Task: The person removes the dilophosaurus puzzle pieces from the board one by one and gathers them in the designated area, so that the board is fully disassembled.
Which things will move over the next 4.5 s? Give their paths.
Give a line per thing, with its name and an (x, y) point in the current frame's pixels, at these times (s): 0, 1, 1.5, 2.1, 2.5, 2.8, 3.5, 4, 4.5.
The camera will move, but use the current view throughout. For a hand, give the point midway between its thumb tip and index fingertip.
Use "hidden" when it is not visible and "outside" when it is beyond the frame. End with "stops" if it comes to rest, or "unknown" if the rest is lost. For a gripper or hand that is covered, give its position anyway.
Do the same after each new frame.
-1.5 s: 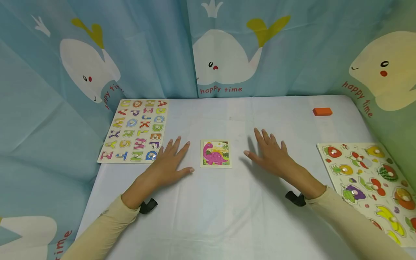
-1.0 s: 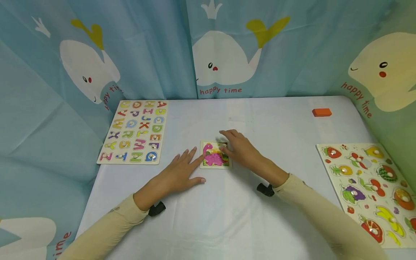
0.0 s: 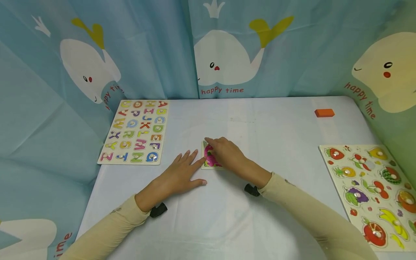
pink dinosaur head puzzle piece: (209, 147) (208, 147) (208, 147) (208, 146) (208, 146) (208, 145) (232, 136) (257, 143) (257, 144)
right hand: (216, 147) (215, 147) (215, 148) (215, 148) (215, 148) (214, 147) (241, 134) (267, 140) (266, 141)

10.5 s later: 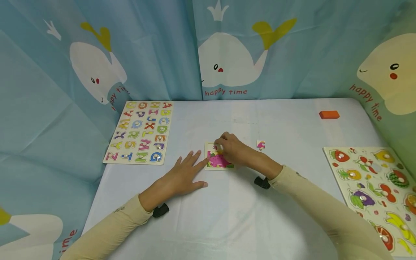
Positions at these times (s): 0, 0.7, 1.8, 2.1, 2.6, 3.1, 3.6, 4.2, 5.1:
white puzzle piece with pink tab: (217, 147) (218, 146) (218, 147) (218, 147) (218, 147) (237, 135) (278, 143) (279, 146) (281, 146)
right hand: (226, 150) (226, 149) (227, 148) (226, 148) (227, 147) (248, 134) (288, 141) (289, 143) (240, 148)

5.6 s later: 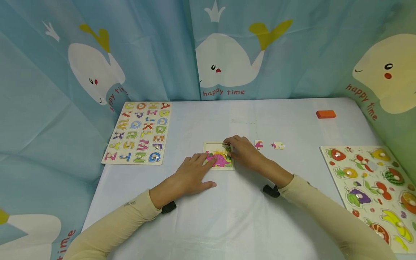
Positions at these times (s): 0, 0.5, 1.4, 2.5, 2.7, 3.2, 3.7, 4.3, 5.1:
green and white corner puzzle piece: (227, 147) (226, 146) (226, 147) (224, 147) (229, 144) (270, 138) (295, 146) stops
right hand: (234, 149) (233, 149) (232, 150) (232, 148) (235, 145) (278, 137) (306, 142) (299, 139) (222, 152)

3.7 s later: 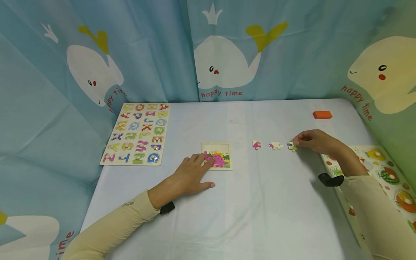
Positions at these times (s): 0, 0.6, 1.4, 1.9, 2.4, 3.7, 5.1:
pink and green puzzle piece: (208, 155) (208, 155) (208, 155) (208, 155) (209, 155) (216, 146) (257, 157)
left hand: (223, 172) (223, 172) (222, 172) (216, 175) stops
right hand: (303, 142) (296, 139) (220, 152) (219, 157) (219, 156) (226, 146) (267, 156)

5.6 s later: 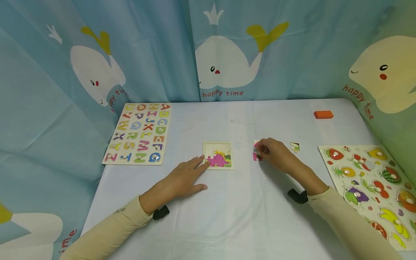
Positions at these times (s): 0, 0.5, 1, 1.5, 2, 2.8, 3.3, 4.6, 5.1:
pink and yellow puzzle piece: (218, 155) (218, 155) (218, 155) (218, 154) (218, 153) (219, 154) (235, 148) (279, 159) (279, 161)
right hand: (266, 153) (238, 148) (227, 154) (226, 154) (227, 153) (228, 151) (245, 145) (287, 155) (278, 151)

